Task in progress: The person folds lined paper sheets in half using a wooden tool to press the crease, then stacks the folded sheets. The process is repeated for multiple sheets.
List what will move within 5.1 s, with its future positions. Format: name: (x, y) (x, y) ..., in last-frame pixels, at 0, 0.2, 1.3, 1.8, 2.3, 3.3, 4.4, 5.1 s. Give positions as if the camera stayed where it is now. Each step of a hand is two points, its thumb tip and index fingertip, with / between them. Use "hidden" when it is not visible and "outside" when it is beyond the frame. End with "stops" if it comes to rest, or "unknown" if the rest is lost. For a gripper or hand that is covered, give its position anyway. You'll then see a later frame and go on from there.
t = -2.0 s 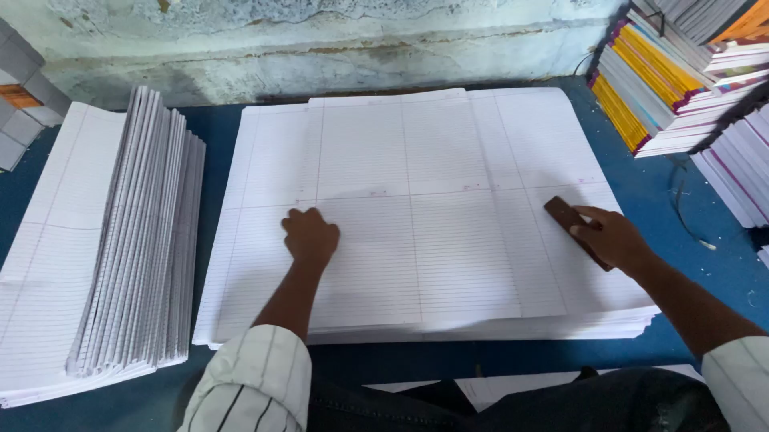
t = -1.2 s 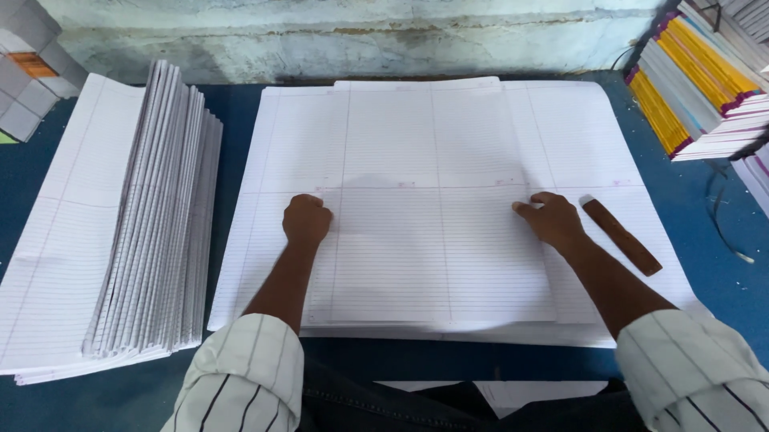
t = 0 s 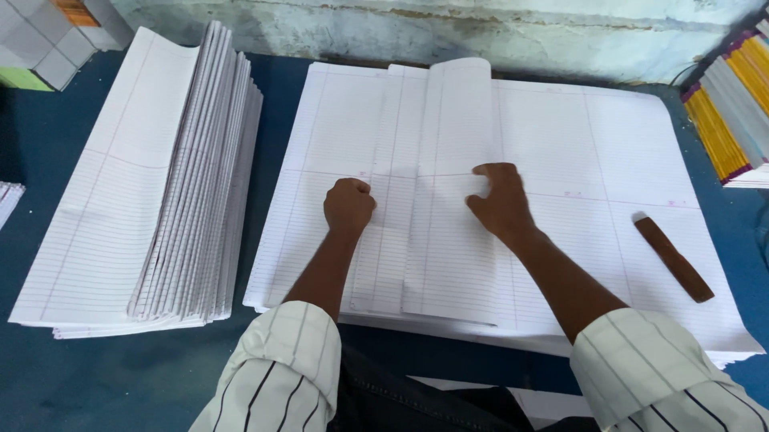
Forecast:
brown wooden creasing tool: (673, 258) (673, 258) (673, 258) (673, 258) (673, 258) (673, 258) (623, 231) (468, 211)
bunch of lined paper sheets: (447, 192) (446, 192) (420, 188) stops
left hand: (372, 202)/(367, 192) (373, 202)/(369, 192) (378, 201)/(369, 194) (374, 200)/(369, 192) (375, 198)/(369, 195) (375, 187)/(379, 172) (394, 215)/(384, 185) (396, 216)/(390, 166)
right hand: (469, 198)/(477, 171) (461, 207)/(487, 171) (440, 195)/(457, 166) (430, 205)/(453, 172) (426, 211)/(451, 174) (428, 209)/(445, 178) (608, 217)/(631, 244) (466, 222)/(455, 197)

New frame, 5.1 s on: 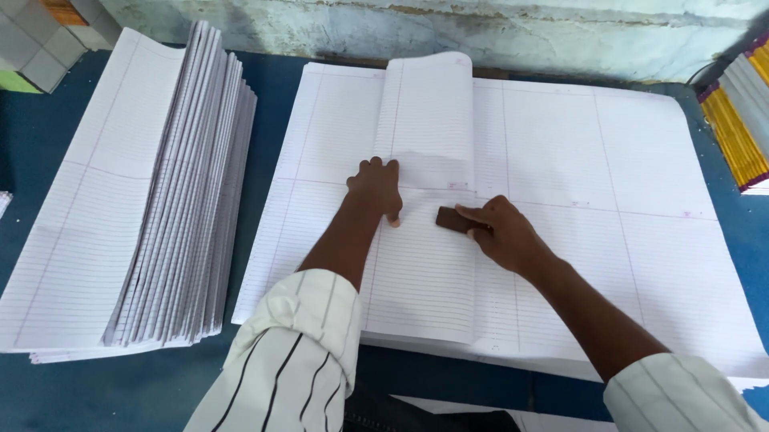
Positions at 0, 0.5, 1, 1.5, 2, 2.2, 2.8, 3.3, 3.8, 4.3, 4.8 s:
brown wooden creasing tool: (471, 224) (476, 171) (469, 106) (471, 68) (472, 92) (470, 118) (471, 201) (481, 276) (490, 319) (553, 312) outside
left hand: (396, 227)/(389, 174) (396, 228)/(382, 169) (389, 223)/(381, 164) (396, 209)/(381, 166) (388, 237)/(379, 166) (390, 233)/(379, 163) (388, 227)/(367, 206) (393, 220)/(368, 211) (393, 219)/(368, 218) stops
right hand: (469, 235)/(457, 209) (478, 189)/(467, 167) (470, 128)/(465, 108) (474, 93)/(478, 72) (474, 117)/(472, 96) (469, 141)/(465, 121) (463, 214)/(452, 191) (474, 280)/(453, 259) (478, 315)/(456, 299) (533, 304)/(508, 280) (760, 266)/(754, 241)

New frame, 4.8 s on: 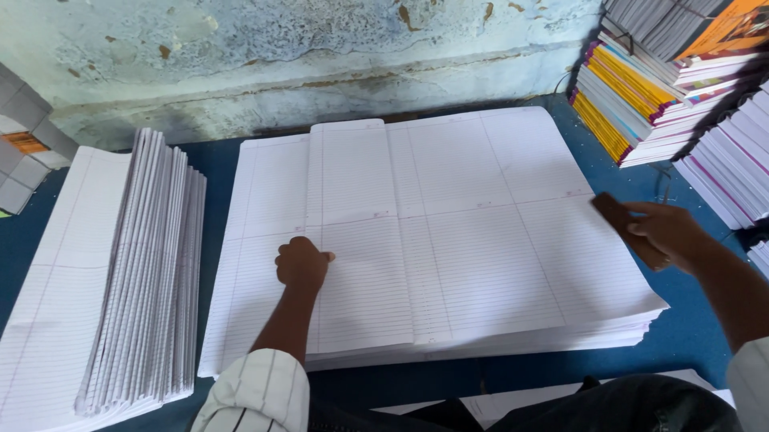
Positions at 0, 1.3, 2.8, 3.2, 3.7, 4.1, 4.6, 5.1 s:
brown wooden creasing tool: (630, 230) hidden (653, 326) (653, 326) (653, 326) (653, 326) hidden hidden
bunch of lined paper sheets: (357, 228) (355, 226) (350, 224) (337, 231) (314, 235) (304, 232) (263, 223) (83, 195)
left hand: (335, 257)/(309, 261) (335, 257)/(300, 258) (326, 252)/(318, 264) (320, 261)/(307, 258) (321, 245)/(298, 243) (343, 207)/(336, 213) (276, 169)/(269, 171) (51, 141)/(67, 138)
right hand: (631, 227)/(624, 208) (565, 203)/(569, 192) (388, 228)/(392, 225) (365, 245)/(379, 231) (343, 243)/(352, 223) (323, 241)/(329, 237) (298, 225)/(319, 239) (166, 232)/(200, 215)

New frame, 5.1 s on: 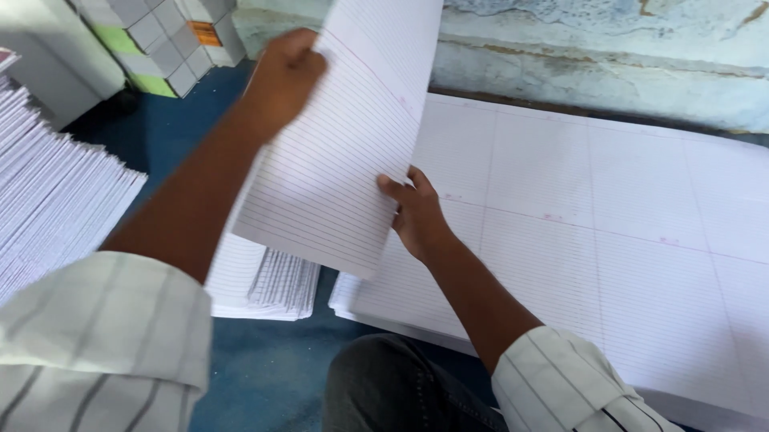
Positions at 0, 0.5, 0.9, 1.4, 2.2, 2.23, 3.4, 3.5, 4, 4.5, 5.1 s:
bunch of lined paper sheets: (348, 120) (262, 176) (261, 176) (255, 179) (248, 183) (249, 183) (250, 176) (250, 176) (250, 176) (250, 176) hidden
bunch of lined paper sheets: (589, 230) (589, 230) (589, 230) (589, 230) (589, 230) (589, 230) (589, 230) (589, 230) (589, 230) (589, 230) (593, 257)
left hand: (324, 59)/(333, 60) (215, 158)/(196, 152) (231, 181)/(200, 166) (233, 184)/(190, 169) (279, 175)/(280, 168) (280, 175)/(281, 168) (447, 200)/(449, 168) (474, 220)/(475, 191) (590, 316)/(582, 291) (642, 333)/(662, 322) (737, 383)/(751, 369)
right hand: (379, 177)/(393, 169) (271, 209)/(298, 196) (248, 209)/(270, 183) (248, 227)/(286, 195) (262, 226)/(300, 187) (264, 228)/(299, 187) (472, 226)/(477, 216) (504, 236)/(509, 227) (656, 311)/(659, 299) outside/(765, 341) outside

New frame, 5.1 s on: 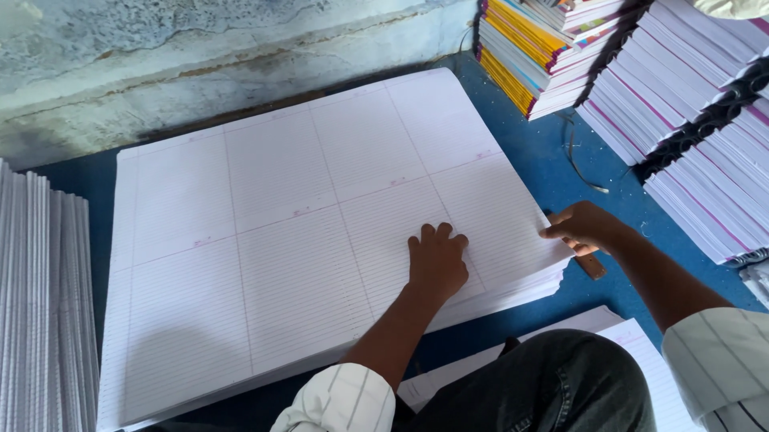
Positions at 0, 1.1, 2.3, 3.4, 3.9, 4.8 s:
left hand: (452, 263)/(461, 245) (518, 243)/(505, 228) (452, 169)/(459, 175) (481, 153)/(455, 164) (482, 157)/(460, 159) (492, 161)/(481, 163)
right hand: (541, 234)/(551, 225) (568, 247)/(573, 265) (549, 270)/(551, 273) (549, 279)/(563, 282) stops

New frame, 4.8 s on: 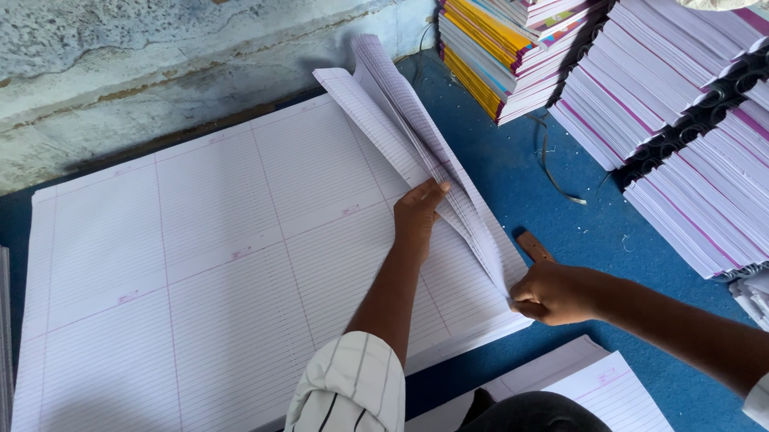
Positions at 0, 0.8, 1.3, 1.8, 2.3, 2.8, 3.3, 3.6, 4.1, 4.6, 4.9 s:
bunch of lined paper sheets: (286, 242) (285, 240) (285, 241) (286, 238) (286, 239) (288, 242) (287, 243) (282, 244) (256, 262) (264, 258) (242, 267)
left hand: (450, 185)/(442, 182) (441, 198)/(413, 157) (445, 189)/(446, 183) (440, 186)/(443, 200) (440, 186)/(446, 185) (436, 186)/(414, 165) (442, 181)/(444, 177) (468, 168)/(452, 177) (344, 184)/(336, 191) (220, 259)/(216, 263) (175, 288)/(174, 290)
right hand: (518, 315)/(530, 316) (516, 315)/(527, 317) (518, 315)/(531, 316) (520, 303)/(548, 294) (470, 191)/(471, 200) (487, 199)/(486, 211) (490, 209)/(501, 215) (456, 197)/(477, 201) (339, 229)/(369, 232) (321, 240)/(342, 214) (300, 253)/(327, 211)

